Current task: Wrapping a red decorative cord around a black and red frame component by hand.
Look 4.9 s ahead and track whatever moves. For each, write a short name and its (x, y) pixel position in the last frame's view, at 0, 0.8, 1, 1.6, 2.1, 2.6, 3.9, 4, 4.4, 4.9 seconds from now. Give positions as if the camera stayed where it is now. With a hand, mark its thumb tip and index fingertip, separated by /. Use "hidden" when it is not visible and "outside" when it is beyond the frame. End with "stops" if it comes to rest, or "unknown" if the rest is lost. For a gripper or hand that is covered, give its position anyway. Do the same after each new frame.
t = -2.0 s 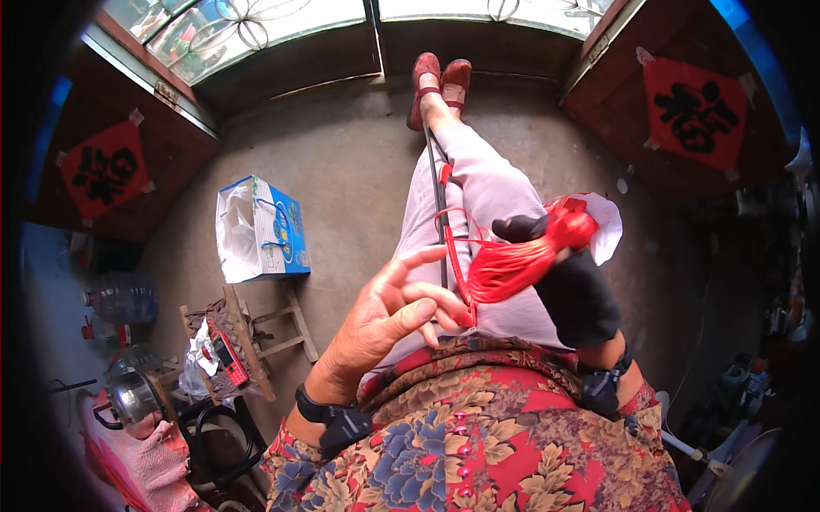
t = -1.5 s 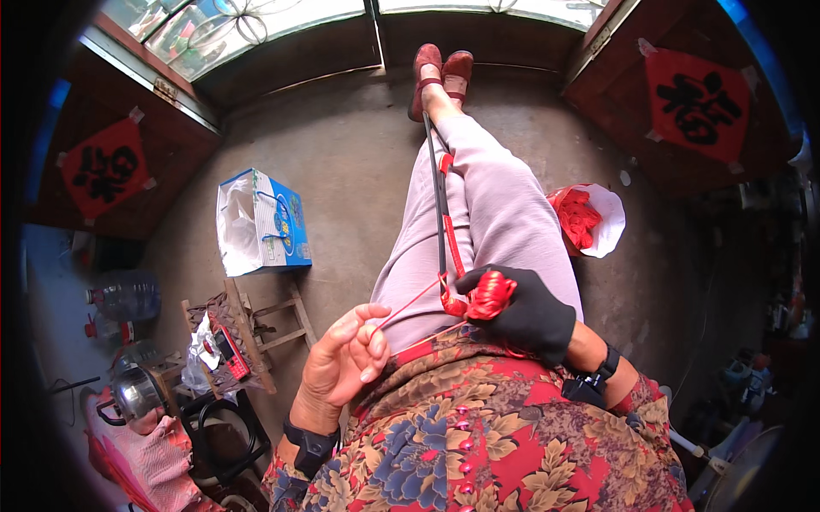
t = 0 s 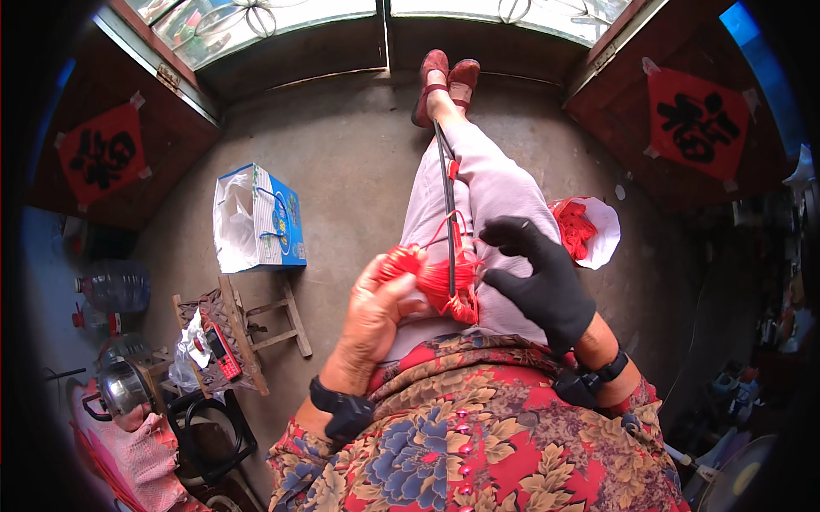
red cord bundle: (423, 274) (403, 296) (425, 298) (436, 283) (431, 273) (565, 250) (592, 237) (563, 244) (437, 295) (239, 327)
left hand: (403, 275)/(408, 253) (432, 313)/(412, 261) (460, 310)/(434, 266) (420, 295)/(424, 271) (433, 294)/(423, 257) (424, 306)/(441, 249) (370, 329)/(401, 324) (394, 295)/(420, 272) (440, 297)/(441, 275) (164, 327)/(197, 251)
right hand: (487, 276)/(489, 224) (523, 323)/(506, 338) (523, 336)/(514, 354) (469, 300)/(463, 258) (484, 291)/(480, 279) (612, 225)/(560, 219) (613, 209)/(591, 202) (568, 236)/(561, 216) (465, 305)/(458, 269) (435, 289)/(424, 219)

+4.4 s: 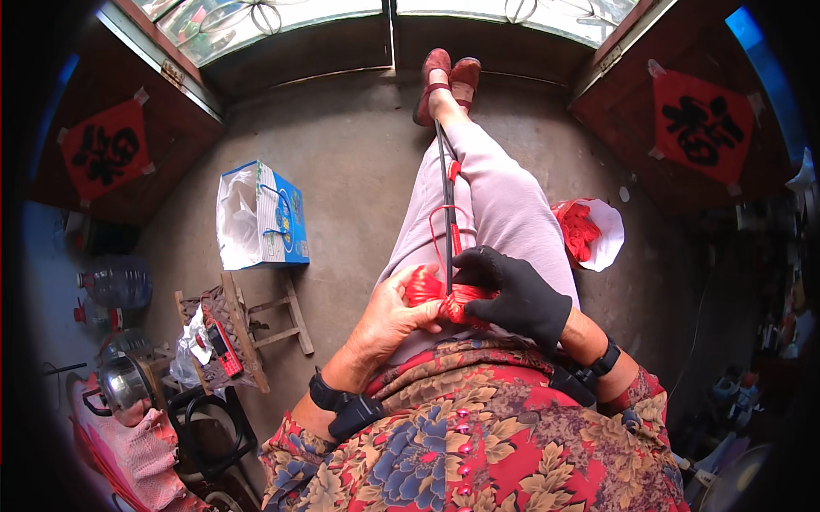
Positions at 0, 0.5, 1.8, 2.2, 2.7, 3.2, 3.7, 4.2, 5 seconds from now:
red cord bundle: (439, 294) (243, 324) (432, 286) (545, 255) (486, 303) (493, 299) (485, 300) stops
left hand: (443, 296)/(444, 275) (168, 324)/(201, 248) (416, 296)/(426, 262) (438, 289)/(465, 244) (323, 323)/(360, 313) (304, 339)/(305, 325) (202, 348)/(195, 343) (198, 348)/(197, 349) outside
right hand: (468, 305)/(461, 269) (438, 288)/(428, 219) (475, 298)/(468, 255) (570, 253)/(556, 229) (467, 331)/(465, 294) (474, 325)/(472, 304) (468, 330)/(466, 307) stops

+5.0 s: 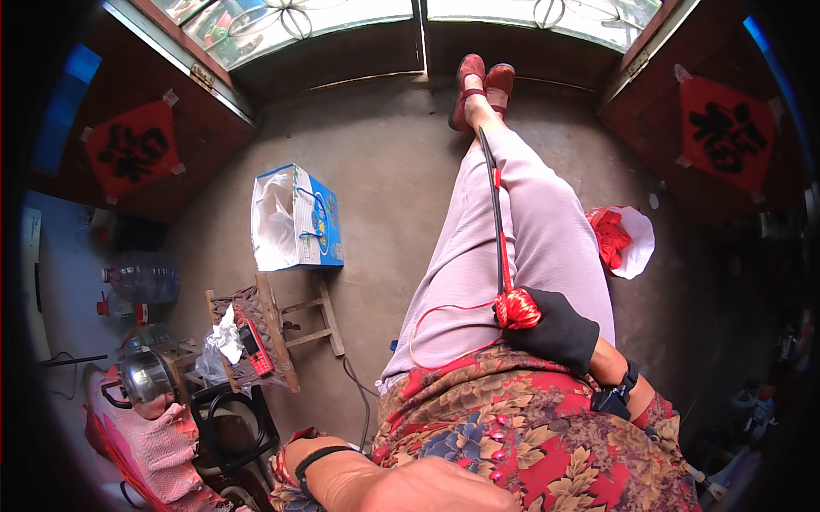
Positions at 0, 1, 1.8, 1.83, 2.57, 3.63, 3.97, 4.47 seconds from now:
red cord bundle: (518, 308) (597, 265) (477, 298) (475, 296) (307, 296) (477, 294) (511, 289) (592, 235)
left hand: outside (446, 282)/(467, 254) (486, 306)/(483, 288) (482, 304)/(479, 285) (297, 279)/(296, 216) (457, 297)/(469, 275) (495, 298)/(492, 266) (473, 282)/(464, 243)
right hand: (503, 337)/(501, 309) (594, 245)/(584, 226) (508, 310)/(503, 269) (510, 308)/(506, 267) (563, 268)/(541, 288) (507, 301)/(498, 270) (527, 300)/(522, 267) (638, 213)/(604, 201)

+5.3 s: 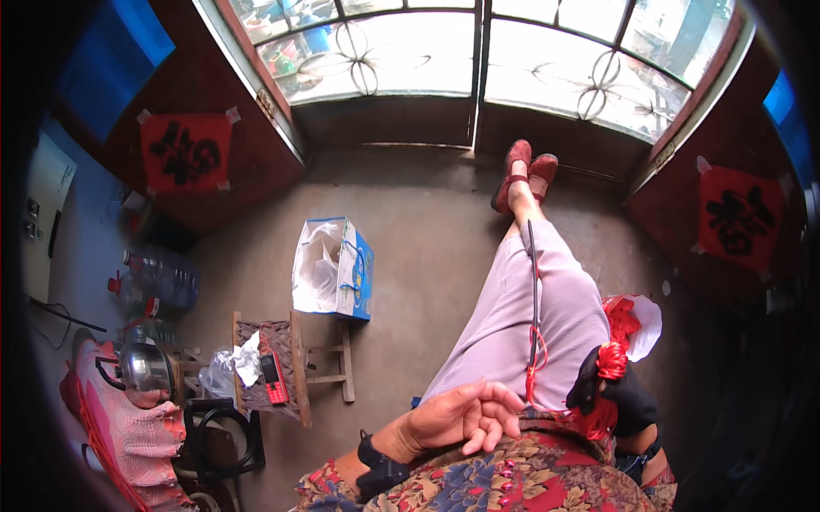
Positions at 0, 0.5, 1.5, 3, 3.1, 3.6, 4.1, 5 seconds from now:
red cord bundle: (606, 378) (601, 380) (520, 389) (521, 399) (520, 399) (535, 379) (438, 328) (508, 367)
left hand: (486, 382)/(520, 408) (400, 288)/(369, 252) (444, 378)/(462, 380) (511, 368)/(519, 375) (511, 371)/(517, 378) (507, 387)/(507, 366) (400, 318)/(429, 291) (527, 387)/(513, 348)
right hand: (597, 390)/(588, 376) (592, 386)/(581, 373) (511, 400)/(513, 382) (516, 408)/(521, 395) (517, 409)/(522, 394) (535, 384)/(539, 361) (548, 359)/(566, 302) (612, 434)/(596, 440)

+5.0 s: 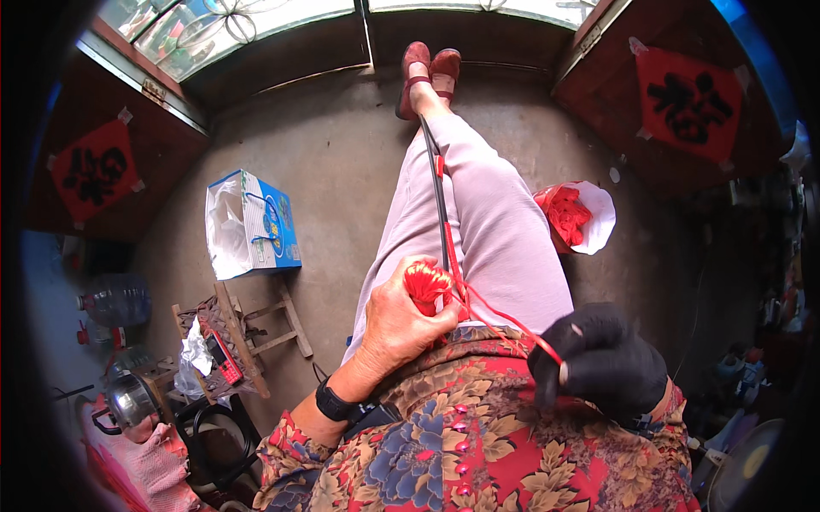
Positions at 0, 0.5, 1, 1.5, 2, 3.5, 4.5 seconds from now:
red cord bundle: (428, 285) (421, 281) (586, 284) (458, 306) (503, 246) (432, 277) (481, 251)
left hand: (456, 305)/(429, 262) (405, 293)/(408, 267) (426, 276)/(468, 246) (297, 339)/(331, 328) (306, 339)/(332, 327) (453, 304)/(414, 239) (430, 275)/(418, 225)
right hand: (559, 369)/(539, 376) (466, 287)/(458, 251) (608, 264)/(552, 240) (451, 328)/(447, 300) (485, 279)/(495, 243) (541, 341)/(524, 350) (508, 254)/(512, 225)

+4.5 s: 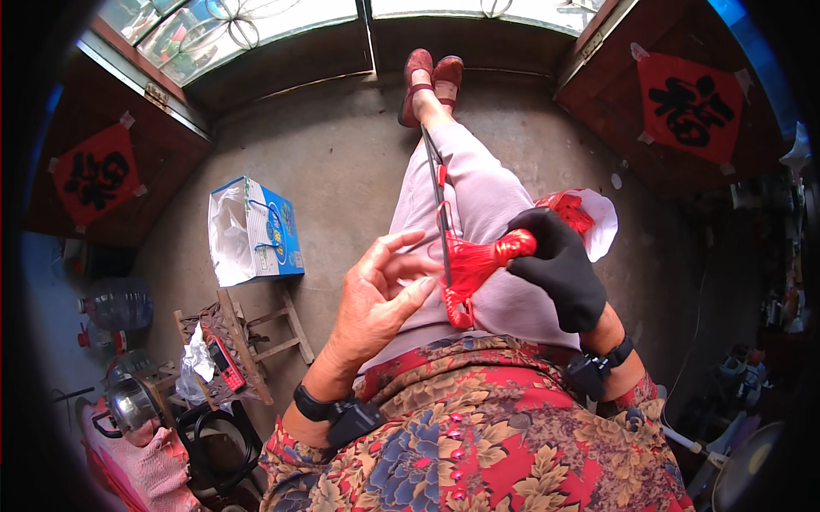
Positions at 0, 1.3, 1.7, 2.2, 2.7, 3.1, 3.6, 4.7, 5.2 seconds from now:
red cord bundle: (484, 260) (534, 258) (462, 291) (426, 277) (207, 341) (438, 295) (379, 276) (476, 298) (545, 270)
left hand: (434, 284)/(421, 234) (352, 330)/(381, 304) (440, 304)/(435, 274) (414, 284)/(416, 272) (139, 293)/(197, 233) (456, 307)/(436, 268) (387, 294)/(382, 258) (355, 287)/(404, 284) (392, 349)/(401, 366)
right hand: (510, 263)/(514, 233) (528, 246)/(524, 211) (471, 301)/(472, 270) (460, 287)/(458, 242) (426, 287)/(417, 272) (484, 299)/(478, 306) (495, 265)/(485, 259) (474, 324)/(465, 296) (551, 240)/(531, 238)

